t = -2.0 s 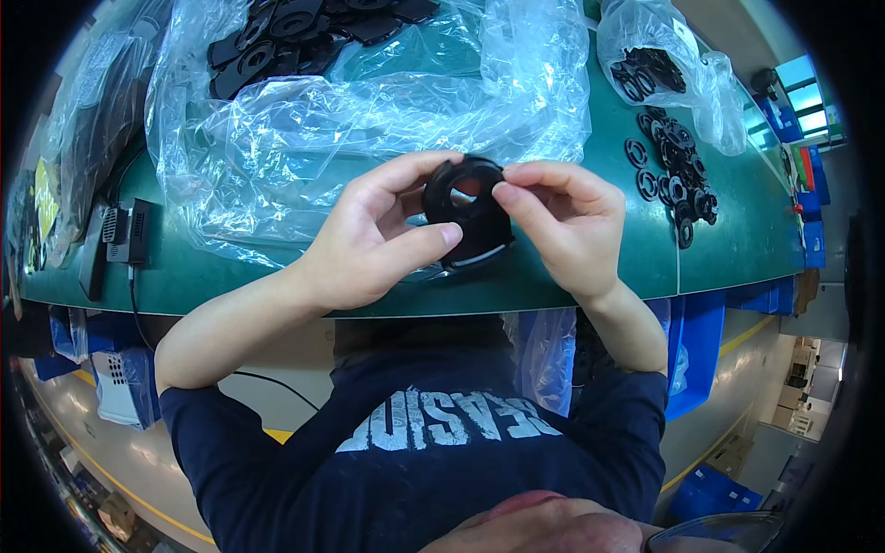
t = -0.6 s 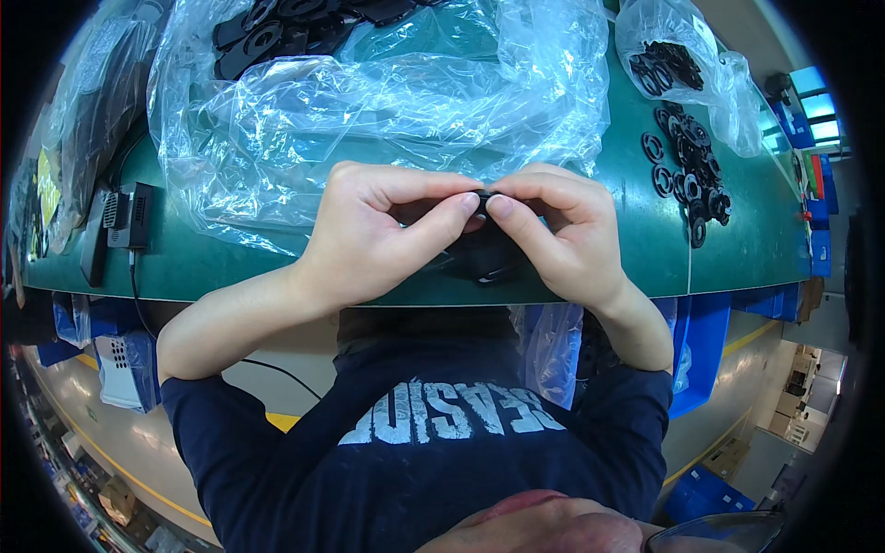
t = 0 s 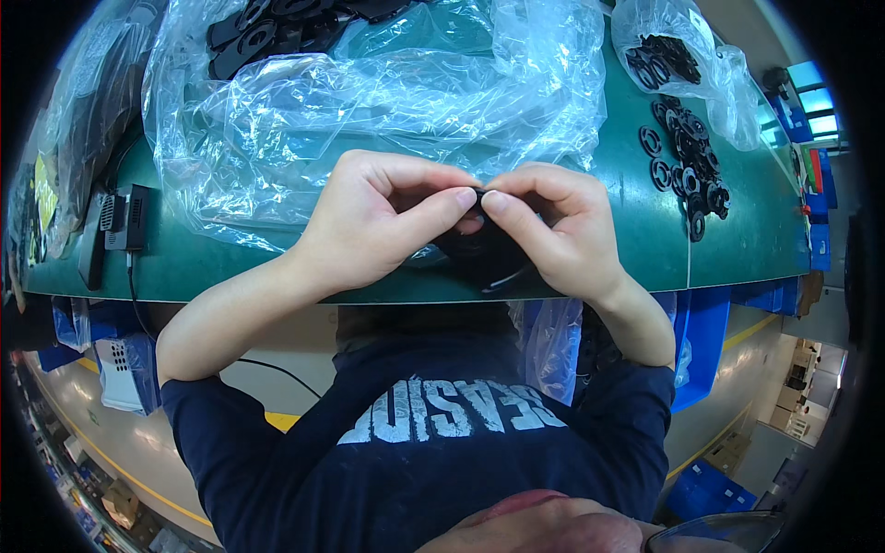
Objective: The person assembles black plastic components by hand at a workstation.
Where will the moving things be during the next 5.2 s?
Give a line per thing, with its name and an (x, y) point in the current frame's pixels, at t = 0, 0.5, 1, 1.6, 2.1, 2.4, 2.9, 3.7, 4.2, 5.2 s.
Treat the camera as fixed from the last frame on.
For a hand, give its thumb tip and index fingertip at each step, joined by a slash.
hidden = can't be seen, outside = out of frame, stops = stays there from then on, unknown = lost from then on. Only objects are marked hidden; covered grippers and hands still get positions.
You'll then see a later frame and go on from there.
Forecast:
black plastic plate with fitted ring: (484, 246) (485, 209) (487, 212) (494, 215) (484, 231) (484, 240) (489, 251) (502, 214) (504, 215) (588, 329)
left hand: (461, 204)/(476, 191) (464, 210)/(476, 168) (462, 217)/(479, 177) (465, 213)/(487, 151) (453, 192)/(471, 176) (456, 206)/(474, 190) (459, 199)/(475, 193) (469, 207)/(487, 173) (476, 212)/(495, 172) (448, 270)/(475, 251)
right hand: (489, 205)/(485, 198) (493, 184)/(505, 154) (508, 192)/(520, 169) (517, 185)/(519, 170) (497, 200)/(496, 181) (496, 208)/(493, 196) (495, 204)/(489, 199) (510, 201)/(497, 143) (507, 209)/(506, 156) (605, 321)/(606, 306)

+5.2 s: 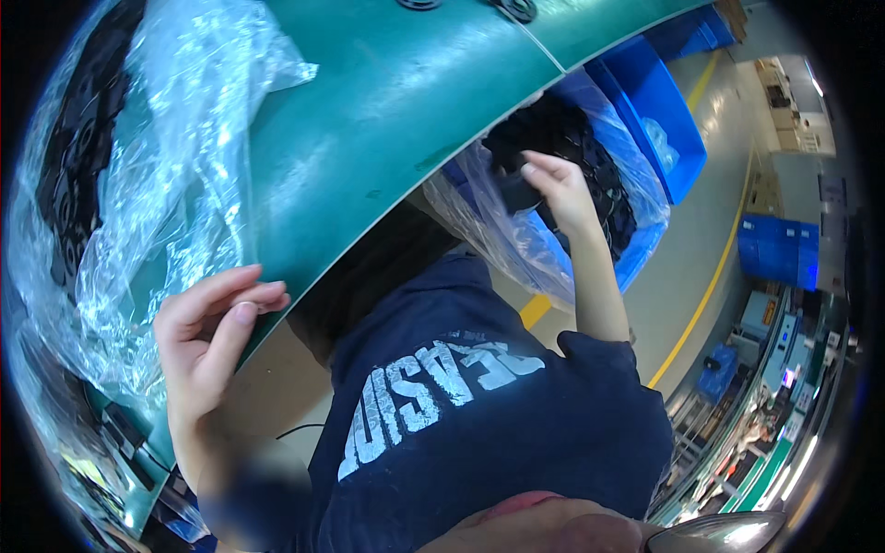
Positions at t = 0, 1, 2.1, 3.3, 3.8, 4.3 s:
black plastic plate with round hole: hidden hidden (65, 110) (255, 166) (264, 161) (282, 158)
small black plastic washer disc: outside outside outside (255, 27) (228, 133) (246, 139)
left hand: (249, 308)/(259, 268) (230, 305)/(238, 273) (73, 136)/(62, 126) (240, 150)/(206, 90) (242, 148)/(256, 102) (241, 149)/(258, 116)
right hand: (526, 170)/(519, 153) (510, 161)/(517, 141) (516, 209)/(491, 186) (317, 36)/(301, 19) (292, 155)/(262, 133) (277, 107)/(277, 98)

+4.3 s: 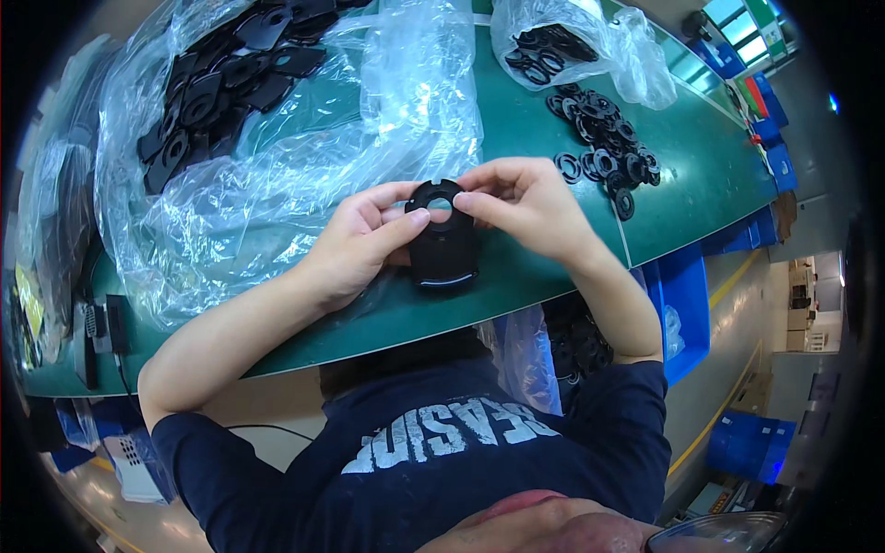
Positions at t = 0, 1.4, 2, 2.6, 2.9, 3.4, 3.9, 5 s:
black plastic plate with round hole: (442, 235) (442, 230) (450, 236) (447, 235) (443, 244) (452, 259) (453, 244) (453, 247)
small black plastic washer disc: (438, 209) (440, 203) (450, 210) (449, 209) (447, 218) (459, 234) (457, 217) (456, 224)
black plastic C-shaped ring: hidden (516, 230) (489, 219) (447, 208) (448, 216) (458, 233) (457, 216) (455, 223)
left hand: (428, 212)/(439, 191) (422, 198)/(436, 193) (432, 209)/(449, 199) (430, 215)/(453, 202) (434, 215)/(451, 210) (443, 235)/(458, 232) (441, 234)/(452, 219) (444, 251)/(452, 225)
right hand: (462, 199)/(458, 187) (534, 226)/(538, 200) (488, 242)/(508, 179) (454, 239)/(463, 178) (459, 232)/(466, 177) (457, 212)/(449, 207) (467, 245)/(477, 185) (465, 249)/(484, 198)

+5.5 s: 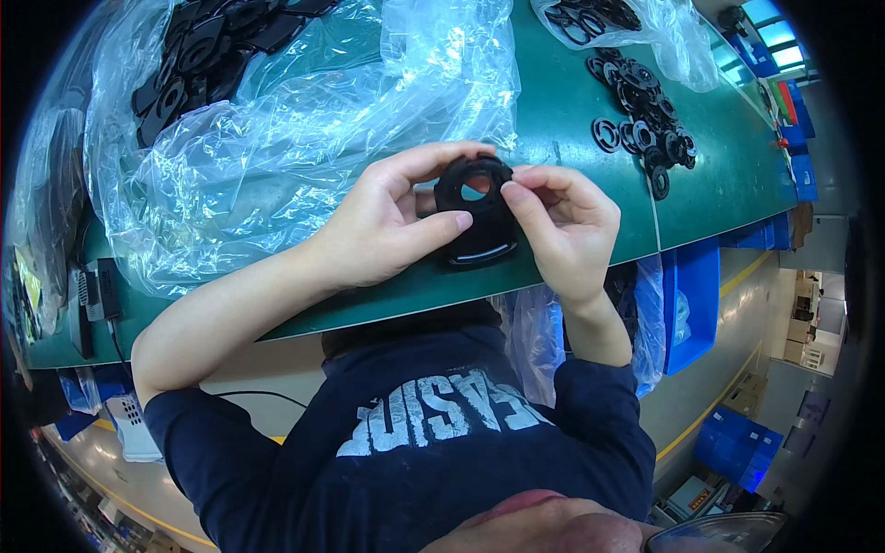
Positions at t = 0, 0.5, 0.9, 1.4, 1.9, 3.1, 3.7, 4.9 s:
black plastic plate with round hole: (477, 214) (477, 237) (487, 251) (482, 251) (495, 224) (492, 215) (491, 213) (495, 248)
black plastic C-shaped ring: (474, 185) (480, 204) (483, 217) (480, 212) (488, 194) (490, 190) (493, 197) (490, 218)
left hand: (474, 217)/(489, 150) (465, 201)/(479, 190) (466, 211)/(481, 203) (465, 207)/(476, 200) (474, 204)/(487, 182) (473, 204)/(483, 171) (468, 219)/(477, 185) (471, 217)/(487, 196)
right hand: (510, 191)/(518, 175) (493, 211)/(495, 190) (493, 221)/(486, 207) (486, 209)/(484, 202) (518, 179)/(505, 165) (511, 189)/(526, 161) (499, 204)/(521, 165) (508, 214)/(508, 198)

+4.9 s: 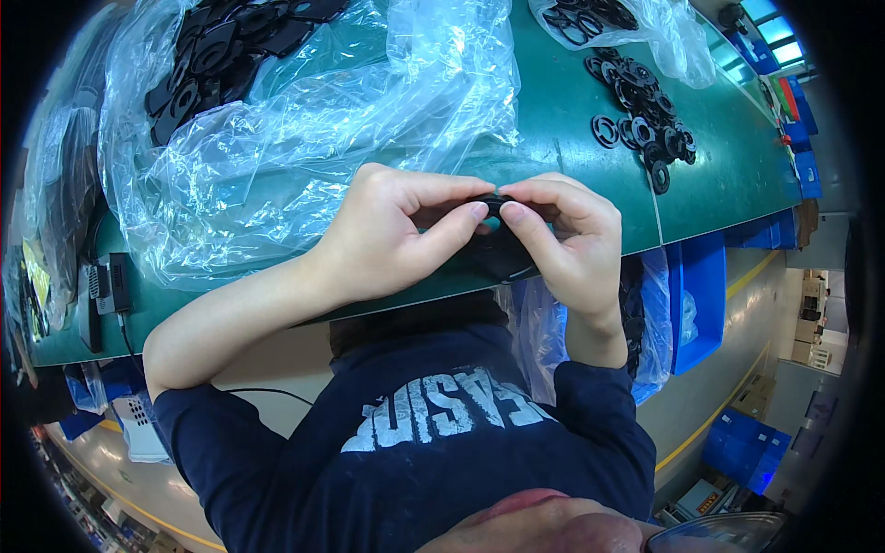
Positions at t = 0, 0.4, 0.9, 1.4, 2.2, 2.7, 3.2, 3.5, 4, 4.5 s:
black plastic plate with round hole: (498, 239) (492, 248) (500, 246) (501, 201) (499, 208) (516, 288) (596, 314) (601, 299) hidden hidden
small black plastic washer disc: hidden hidden (490, 225) (498, 173) (497, 182) (512, 268) (601, 305) hidden hidden hidden
black plastic C-shaped ring: (492, 210) (488, 218) (490, 221) (498, 171) (497, 181) (514, 266) (601, 305) hidden hidden hidden
left hand: (473, 209)/(489, 190) (471, 213)/(484, 202) (479, 208)/(494, 194) (477, 196)/(490, 168) (477, 200)/(489, 173) (489, 255)/(498, 262) (477, 272)/(499, 259) (472, 253)/(494, 241) (484, 236)/(520, 194) (286, 43)/(282, 31)
right hand: (509, 207)/(509, 191) (501, 217)/(497, 208) (504, 201)/(492, 199) (511, 192)/(515, 144) (503, 201)/(510, 155) (528, 280)/(523, 248) (605, 310)/(603, 305) (595, 294)/(611, 291) (563, 305)/(562, 292) (576, 220)/(575, 210)

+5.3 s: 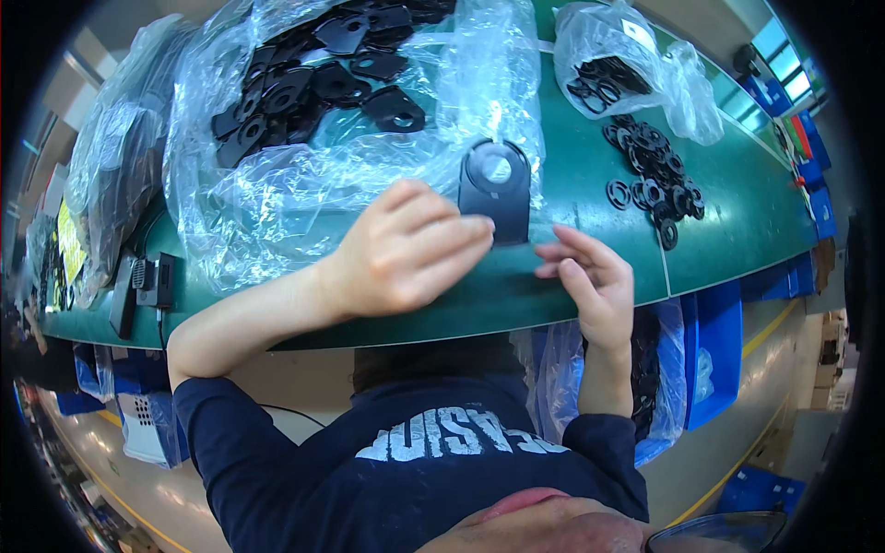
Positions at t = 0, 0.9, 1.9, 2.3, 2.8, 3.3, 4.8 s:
black plastic plate with round hole: (494, 194) (481, 264) (492, 263) (488, 269) (491, 280) (495, 274) (496, 259)
small black plastic washer disc: (618, 194) (617, 192) (587, 193) (494, 241) (491, 256) (496, 253) (494, 236)
left hand: (450, 253)/(476, 234) (472, 221)/(482, 219) (474, 226)/(496, 230) (480, 231)/(502, 233) (486, 256)/(500, 247) (485, 250)/(501, 240) (480, 233)/(497, 229)
right hand: (561, 261)/(557, 234) (612, 204)/(617, 197) (589, 218)/(594, 203) (504, 274)/(501, 248) (512, 248)/(511, 235) (587, 101)/(595, 100) (556, 239)/(575, 179)

